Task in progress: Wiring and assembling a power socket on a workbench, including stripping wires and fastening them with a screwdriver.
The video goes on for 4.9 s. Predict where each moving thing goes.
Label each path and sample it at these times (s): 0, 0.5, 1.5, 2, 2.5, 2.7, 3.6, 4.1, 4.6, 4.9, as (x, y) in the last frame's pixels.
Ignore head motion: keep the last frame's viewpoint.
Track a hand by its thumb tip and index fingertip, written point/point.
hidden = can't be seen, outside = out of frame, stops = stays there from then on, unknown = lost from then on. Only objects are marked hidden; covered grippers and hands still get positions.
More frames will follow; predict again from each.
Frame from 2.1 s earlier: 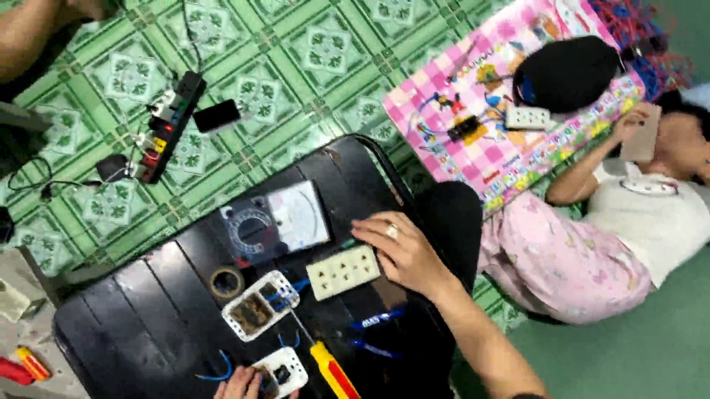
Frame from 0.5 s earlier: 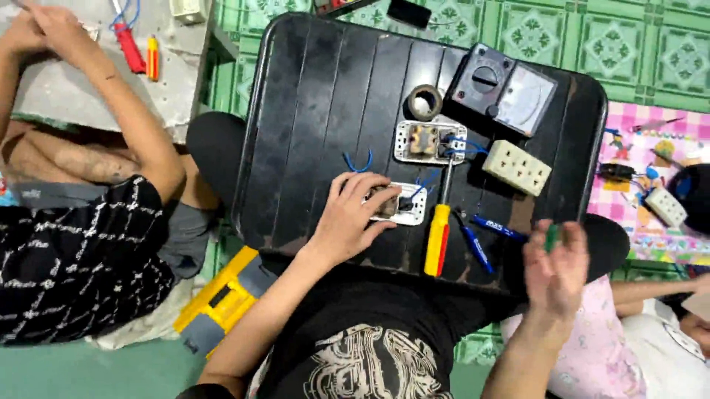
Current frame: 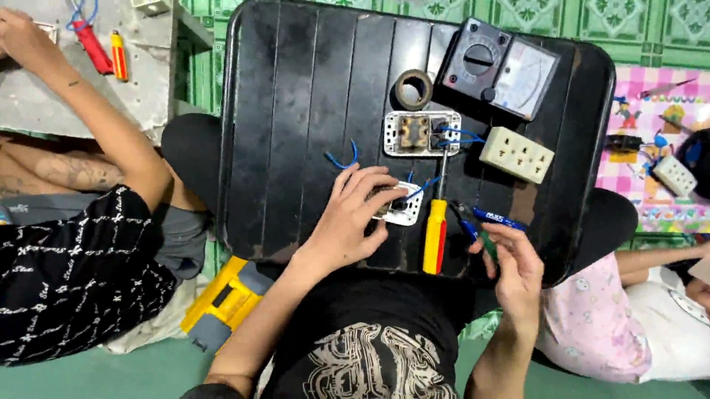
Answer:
small green-handled screwdriver: (486, 243) (474, 232) (439, 219) (432, 218) (440, 231) (432, 229) (419, 227) (424, 224) (420, 225) (429, 226)
left hand: (384, 220)/(406, 194) (405, 208)/(401, 206) (407, 205)/(408, 206) (405, 206)/(403, 209) (399, 210)/(389, 212) (394, 211)/(384, 213) (399, 212)/(389, 214) (409, 212)/(401, 215) stops
right hand: (501, 246)/(488, 223) (475, 230)/(474, 222) (452, 224)/(449, 219) (449, 224)/(445, 221) (453, 237)/(446, 232) (448, 240)/(443, 236) (436, 241)/(434, 235) (436, 233)/(436, 226) (427, 230)/(427, 220) (428, 232)/(428, 219)

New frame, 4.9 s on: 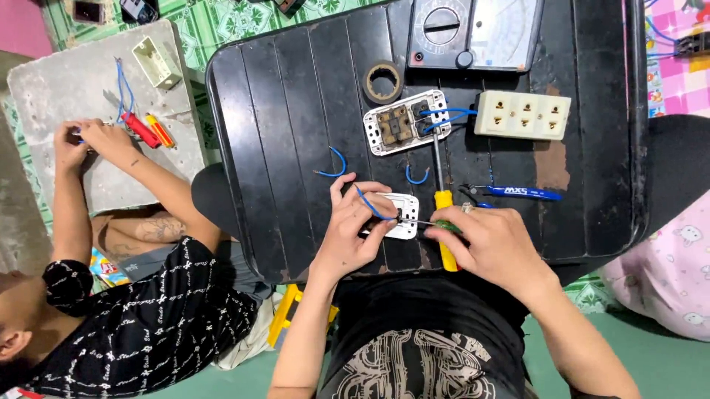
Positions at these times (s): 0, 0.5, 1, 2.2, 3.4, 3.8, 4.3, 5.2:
small green-handled screwdriver: (436, 224) (428, 224) (481, 213) (551, 114) (524, 133) (504, 102) (540, 89) (535, 129)
white socket plate with one blue wire: (390, 215) (391, 214) (378, 223) (394, 214) (387, 216) stops
cream three-outlet socket box: (522, 115) (522, 115) (522, 115) (522, 115) (517, 125) (483, 118) (487, 127) (475, 120)
white socket plate with two blue wires: (407, 123) (407, 123) (407, 123) (407, 123) (407, 129) (390, 130) (375, 127) (368, 130)
left hand: (398, 218)/(394, 220) (396, 216)/(394, 216) (368, 222)/(367, 225) (408, 226)/(406, 207) (427, 140)/(425, 114) (399, 142)/(400, 115) (476, 154)/(483, 99) (394, 142)/(405, 140)
right hand: (434, 232)/(432, 217) (430, 228)/(432, 221) (463, 208)/(467, 207) (561, 112)/(549, 103) (493, 148)/(490, 96) (492, 120)/(485, 82) (532, 79)/(552, 47) (508, 127)/(530, 102)

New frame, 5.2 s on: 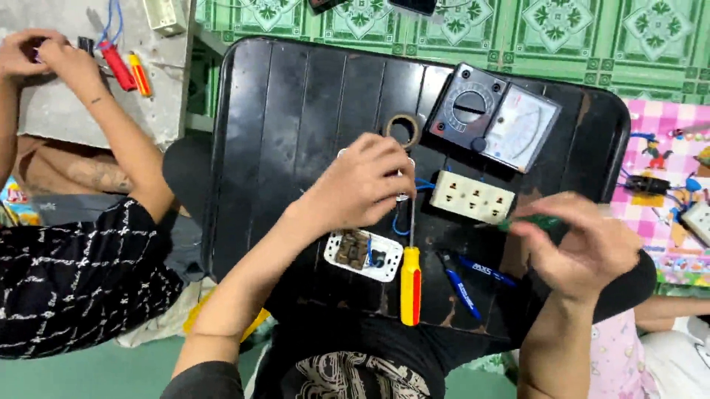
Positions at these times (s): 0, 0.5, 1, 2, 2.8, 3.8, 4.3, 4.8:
small green-handled screwdriver: (519, 225) (484, 174) (447, 163) stops
large yellow and red screwdriver: (412, 268) (412, 268) (527, 259) (575, 236) (574, 244) (561, 249) (573, 241) (562, 257)
cream three-outlet socket box: (473, 197) (473, 197) (479, 201) (487, 205) stops
left hand: (398, 194)/(409, 197) (428, 222)/(417, 228) (474, 216)/(471, 209) (476, 221)/(491, 197) (474, 221)/(491, 197) (473, 217)/(489, 200) (470, 217)/(487, 200) (466, 217)/(496, 198)
right hand: (505, 224)/(530, 211) (489, 175)/(504, 170) (506, 231)/(507, 227) (528, 214)/(568, 196) (517, 221)/(568, 206) (509, 231)/(547, 206) (526, 239)/(578, 178) (537, 241)/(596, 175)

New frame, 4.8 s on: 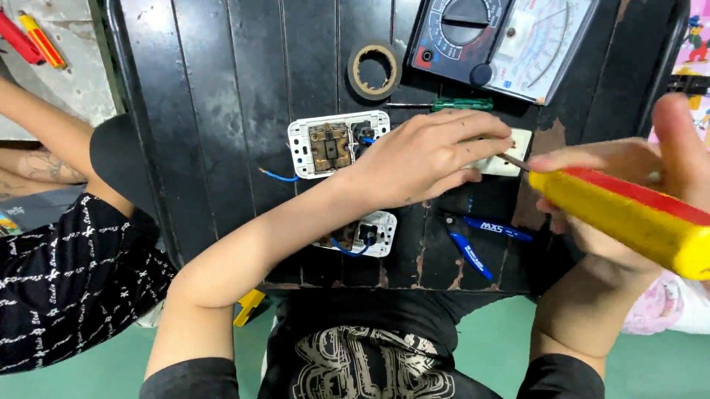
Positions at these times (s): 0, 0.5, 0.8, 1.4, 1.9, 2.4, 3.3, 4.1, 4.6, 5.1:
large yellow and red screwdriver: (593, 204) (615, 185) (602, 200) (624, 182) (619, 190) (619, 197) (618, 183) (637, 211) (615, 200) (591, 184)
cream three-outlet socket box: (499, 153) (501, 150) (497, 150) (503, 152) (502, 152) (505, 153) (520, 189) hidden hidden hidden
left hand: (472, 170)/(510, 143) (475, 170)/(533, 141) (480, 167)/(534, 138) (481, 169)/(527, 141) (484, 168)/(531, 143) (484, 173)/(530, 143) (529, 180)/(538, 165) (526, 166)/(523, 171) (538, 172)/(530, 165) (541, 187)/(527, 157)
right hand: (568, 200)/(668, 105) (550, 185)/(706, 202) (572, 181)/(632, 159) (606, 187)/outside (602, 200)/outside (667, 217)/(682, 185) (558, 175)/outside (542, 165)/(630, 128) (540, 188)/(624, 139) (521, 166)/(591, 134)

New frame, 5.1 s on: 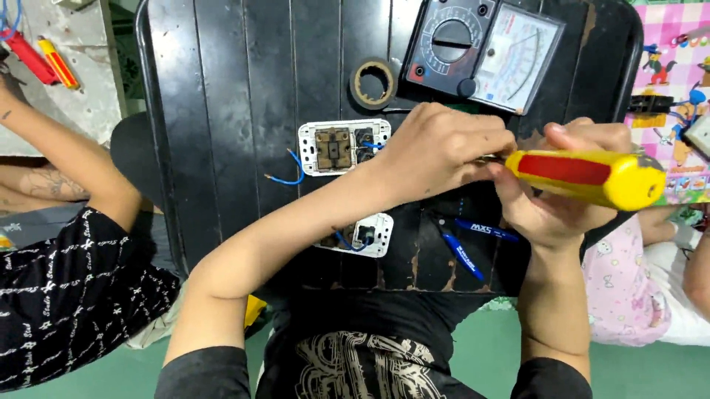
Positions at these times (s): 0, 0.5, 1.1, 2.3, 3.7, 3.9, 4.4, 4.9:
large yellow and red screwdriver: (558, 173) (561, 174) (564, 170) (653, 186) (662, 157) (638, 145) (634, 144) (533, 210)
cream three-outlet socket box: hidden hidden (480, 172) (491, 155) (464, 160) stops
left hand: (516, 175)/(504, 153) (510, 165)/(488, 155) (502, 164)/(489, 155) (492, 155)/(497, 151) (452, 219)/(449, 221) (388, 202)/(393, 218) (381, 186)/(402, 200) (387, 225)/(374, 205)
right hand: (499, 160)/(555, 130) (497, 169)/(581, 141) (518, 168)/(638, 191) (670, 182)/(692, 187) (689, 158)/(637, 144) (650, 129)/(615, 135) (645, 133)/(619, 132) (505, 211)/(535, 171)

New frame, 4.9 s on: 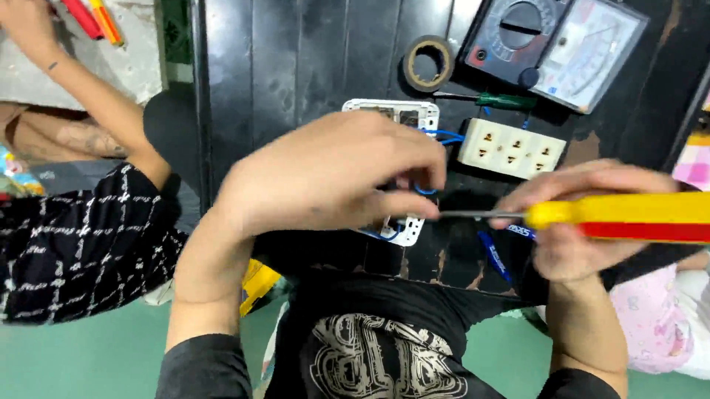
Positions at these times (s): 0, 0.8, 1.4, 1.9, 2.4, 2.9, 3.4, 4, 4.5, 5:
large yellow and red screwdriver: (593, 216) outside (625, 187) (596, 184) (602, 170) (598, 171) (602, 183) (626, 154) (610, 148) (595, 148)
white socket plate with one blue wire: (388, 227) (378, 216) stops
cream three-outlet socket box: (513, 150) (513, 150) (513, 150) (510, 161) (511, 158) (509, 157) (511, 154) (518, 159) (514, 162) (505, 165)
left hand: (433, 213)/(420, 192) (372, 241)/(376, 202) (364, 209)/(407, 202) (480, 176)/(493, 147) (477, 168)/(496, 143) (477, 167)/(488, 144) (477, 164)/(491, 145) (488, 172)/(500, 145) stops
right hand: (560, 213)/(603, 174) outside (560, 167)/(625, 140) (534, 167)/(604, 132) (533, 169)/(683, 138) (550, 188)/(593, 122) (534, 179)/(607, 113) (541, 155)/(592, 122) (542, 161)/(598, 106) (548, 169)/(594, 108)

